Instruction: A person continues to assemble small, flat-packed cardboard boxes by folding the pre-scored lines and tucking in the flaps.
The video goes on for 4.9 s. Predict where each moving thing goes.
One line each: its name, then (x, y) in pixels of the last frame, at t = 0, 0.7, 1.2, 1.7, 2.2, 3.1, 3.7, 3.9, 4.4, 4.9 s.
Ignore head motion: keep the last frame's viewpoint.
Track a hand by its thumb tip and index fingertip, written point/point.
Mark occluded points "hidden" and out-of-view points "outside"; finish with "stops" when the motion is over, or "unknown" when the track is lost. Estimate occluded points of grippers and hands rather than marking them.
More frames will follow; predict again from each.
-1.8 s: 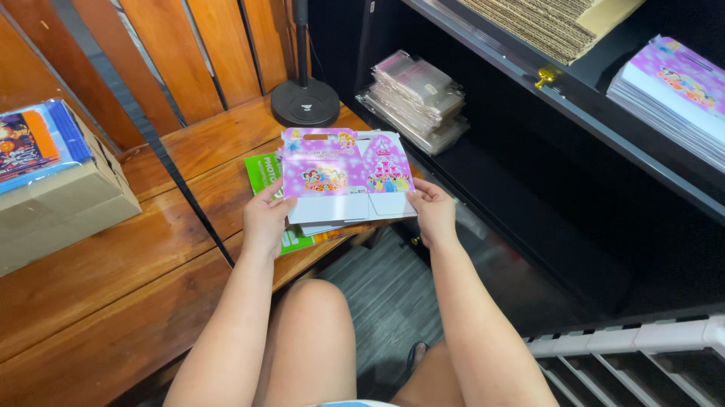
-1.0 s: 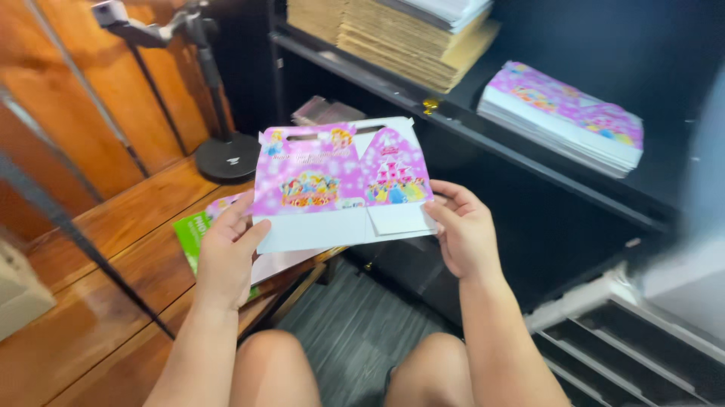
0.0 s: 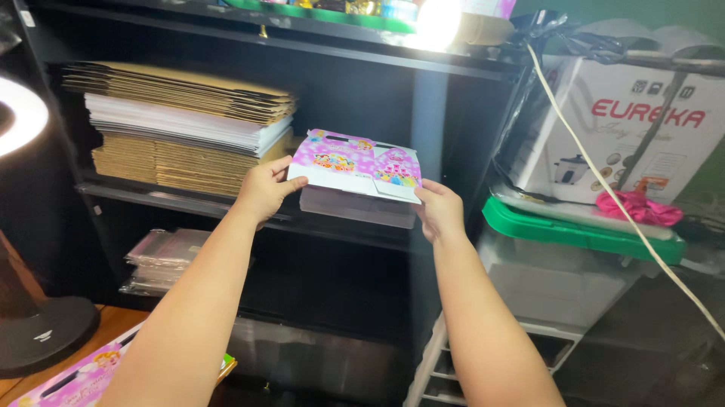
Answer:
pink princess flat-packed box: (357, 166) (360, 185) (360, 188) (360, 188) (361, 188) (308, 194) stops
pink princess flat-packed box: (85, 379) (85, 379) (85, 379) (85, 379) (85, 379) (85, 379) outside outside stops
left hand: (313, 177)/(291, 153) (323, 197)/(303, 173) (325, 203)/(307, 184) (321, 206)/(306, 186) (312, 207)/(295, 182) outside outside outside outside outside
right hand: (411, 187)/(419, 180) (407, 194)/(416, 192) (406, 205)/(418, 199) (395, 220)/(414, 202) (400, 206)/(416, 193) (201, 319)/(204, 310) outside/(132, 404) outside/(134, 405) outside/(136, 406) outside/(137, 406)

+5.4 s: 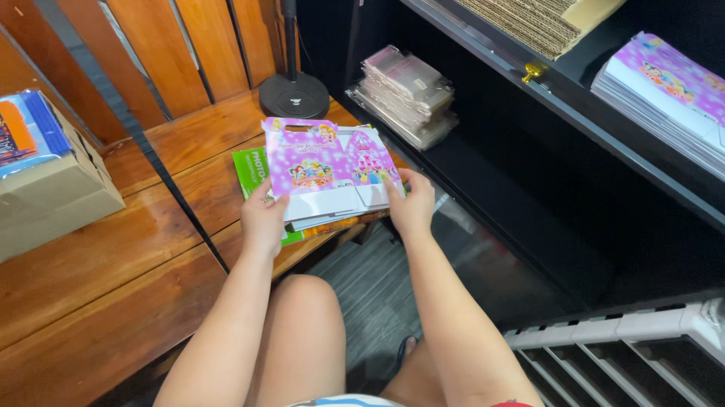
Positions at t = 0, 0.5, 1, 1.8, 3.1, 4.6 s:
pink princess flat-packed box: (333, 170) (331, 165) (335, 172) (382, 171) outside (722, 99)
left hand: (286, 195)/(270, 178) (280, 191)/(265, 172) (278, 193)/(262, 174) (326, 189)/(320, 159) outside/(698, 16) (656, 103)/(633, 57)
right hand: (385, 183)/(398, 170) (392, 181)/(398, 167) (392, 190)/(398, 175) (449, 191)/(450, 174) outside outside

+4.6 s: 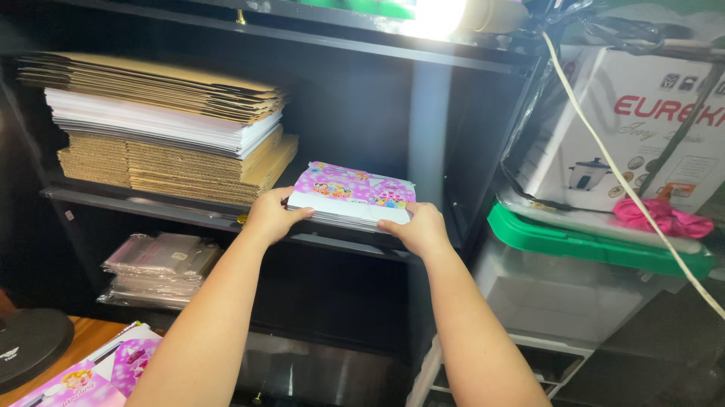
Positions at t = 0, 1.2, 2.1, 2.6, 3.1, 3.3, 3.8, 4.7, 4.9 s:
pink princess flat-packed box: (352, 193) (331, 194) stops
pink princess flat-packed box: (96, 375) (96, 375) outside outside outside outside outside (104, 391) (124, 369)
left hand: (315, 212)/(292, 190) (166, 325)/(155, 303) outside outside outside outside outside outside outside
right hand: (380, 225)/(407, 207) (292, 255)/(302, 234) outside outside outside outside (163, 382)/(169, 356) (209, 364)/(213, 338) (229, 348)/(234, 322)

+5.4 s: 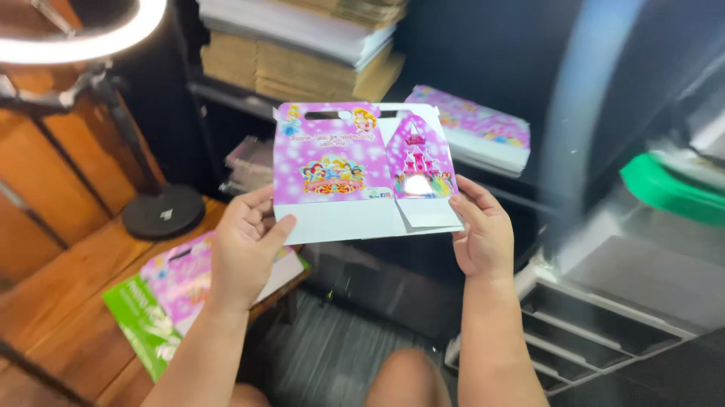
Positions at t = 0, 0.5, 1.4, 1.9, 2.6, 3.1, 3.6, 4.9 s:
pink princess flat-packed box: (365, 172) (454, 113) (450, 129) (452, 129) (452, 127) (477, 133) stops
pink princess flat-packed box: (193, 277) (193, 277) (193, 277) (193, 277) (193, 277) (193, 277) (193, 277) (216, 284)
left hand: (297, 218)/(276, 186) (407, 143)/(379, 102) (407, 140)/(391, 113) (413, 142)/(395, 116) (410, 143)/(396, 119) (374, 161)/(363, 135) (191, 293)/(177, 283) (178, 326)/(160, 313)
right hand: (448, 197)/(456, 178) (526, 148)/(536, 138) (502, 144)/(518, 144) (487, 163)/(516, 148) (485, 165)/(511, 151) (456, 148)/(477, 133) (296, 243)/(298, 232) (230, 337)/(229, 306)

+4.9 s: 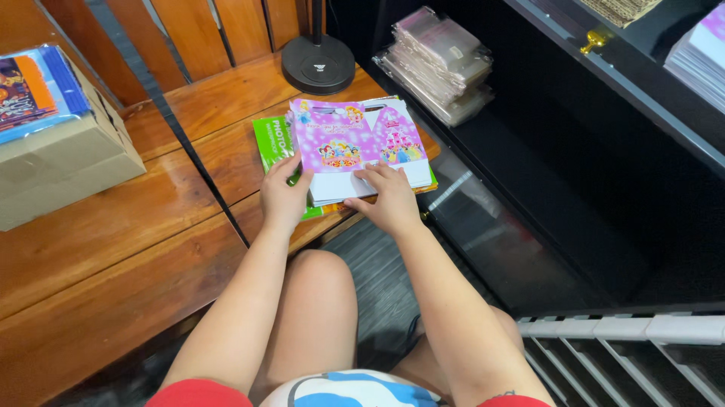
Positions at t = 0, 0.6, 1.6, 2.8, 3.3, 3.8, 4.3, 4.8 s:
pink princess flat-packed box: (360, 149) (366, 151) (350, 150) (352, 154) (435, 121) outside outside outside
left hand: (310, 172)/(299, 153) (331, 172)/(302, 148) (290, 173)/(271, 146) (284, 172)/(267, 148) (327, 147)/(310, 116) (571, 135)/(574, 40) outside outside
right hand: (347, 203)/(355, 175) (343, 216)/(354, 176) (405, 173)/(412, 160) (404, 181)/(411, 166) (514, 169)/(519, 146) outside outside outside

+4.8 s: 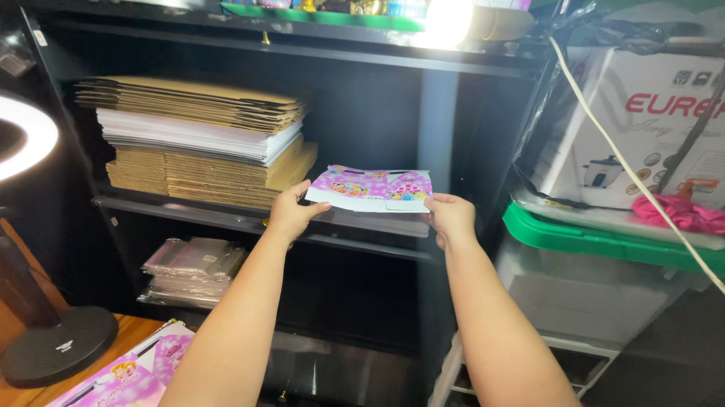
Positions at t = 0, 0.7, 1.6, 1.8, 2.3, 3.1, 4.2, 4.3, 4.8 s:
pink princess flat-packed box: (369, 189) (370, 194) (371, 196) (371, 196) (356, 200) stops
pink princess flat-packed box: (125, 375) (125, 375) (125, 375) (125, 375) (125, 375) (125, 375) outside outside outside
left hand: (329, 208)/(305, 182) (332, 212)/(312, 190) (330, 216)/(313, 196) (329, 213)/(314, 195) (295, 259)/(288, 249) outside outside outside outside
right hand: (422, 200)/(430, 198) (422, 211)/(431, 207) (404, 230)/(426, 211) (404, 226)/(427, 210) (374, 231)/(383, 219) outside/(171, 400) outside stops

